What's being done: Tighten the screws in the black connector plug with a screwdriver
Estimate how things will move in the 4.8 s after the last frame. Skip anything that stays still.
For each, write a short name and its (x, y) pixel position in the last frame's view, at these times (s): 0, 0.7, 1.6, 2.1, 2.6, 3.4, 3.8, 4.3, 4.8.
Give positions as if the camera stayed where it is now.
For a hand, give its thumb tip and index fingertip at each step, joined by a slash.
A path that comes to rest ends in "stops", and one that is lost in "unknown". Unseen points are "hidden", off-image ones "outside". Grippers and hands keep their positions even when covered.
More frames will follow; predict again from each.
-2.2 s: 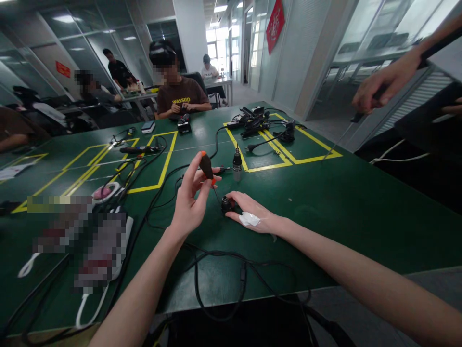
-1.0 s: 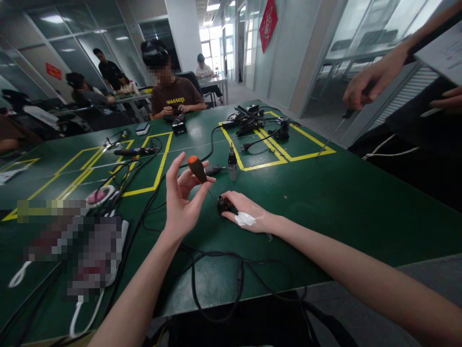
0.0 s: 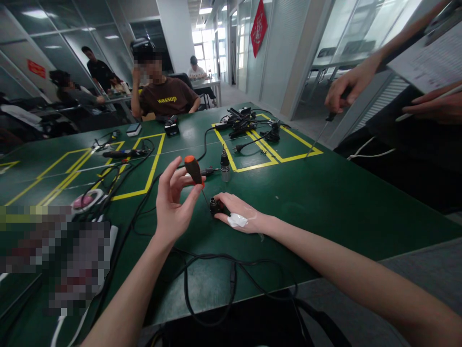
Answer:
left hand: (203, 188)/(181, 159) (197, 187)/(193, 166) (198, 188)/(191, 161) (198, 188)/(196, 164) (203, 189)/(181, 157) (203, 190)/(187, 159) (207, 192)/(192, 171) (205, 190)/(191, 178) (205, 190)/(191, 178)

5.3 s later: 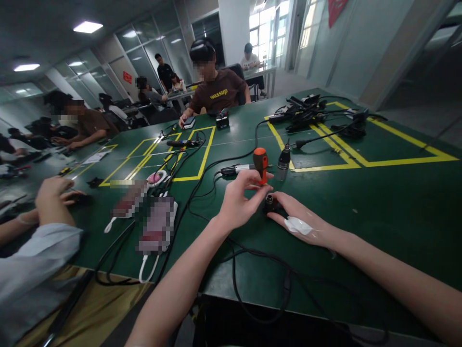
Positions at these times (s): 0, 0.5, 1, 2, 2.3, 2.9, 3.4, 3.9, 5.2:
left hand: (271, 189)/(261, 183) (274, 187)/(259, 187) (271, 189)/(268, 188) (273, 193)/(265, 189) (272, 192)/(265, 190) (268, 192)/(269, 190) (273, 196)/(265, 191) stops

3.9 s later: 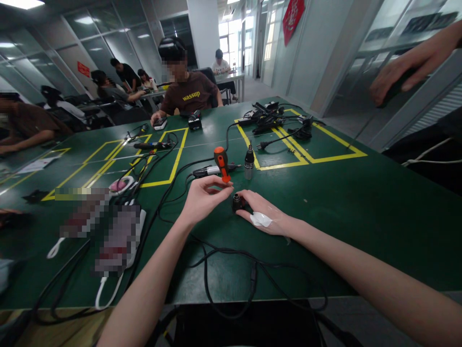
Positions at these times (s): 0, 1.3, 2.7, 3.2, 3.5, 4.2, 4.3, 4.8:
left hand: (234, 191)/(232, 188) (236, 190)/(231, 190) (234, 187)/(233, 178) (234, 188)/(226, 173) (235, 187)/(229, 173) (231, 187)/(224, 172) stops

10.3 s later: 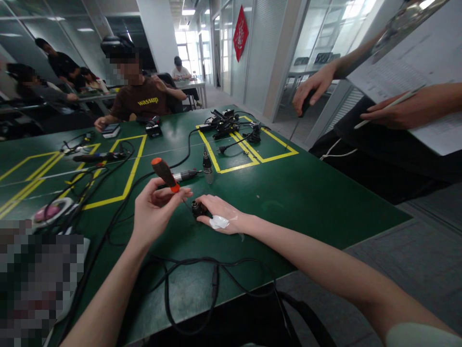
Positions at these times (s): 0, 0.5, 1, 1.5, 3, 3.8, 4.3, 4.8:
left hand: (189, 192)/(175, 186) (187, 194)/(177, 184) (187, 193)/(181, 180) (186, 193)/(177, 181) (189, 196)/(177, 183) (190, 196)/(181, 182) (186, 191)/(185, 177) (189, 196)/(184, 183)

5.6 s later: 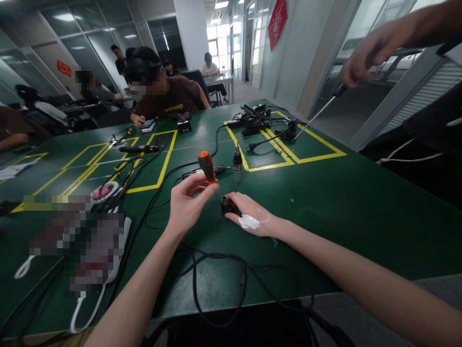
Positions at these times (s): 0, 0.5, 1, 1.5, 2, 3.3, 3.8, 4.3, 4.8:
left hand: (218, 186)/(214, 179) (216, 184)/(197, 156) (214, 184)/(204, 166) (215, 187)/(218, 186) (215, 185)/(206, 176) (220, 188)/(212, 177) stops

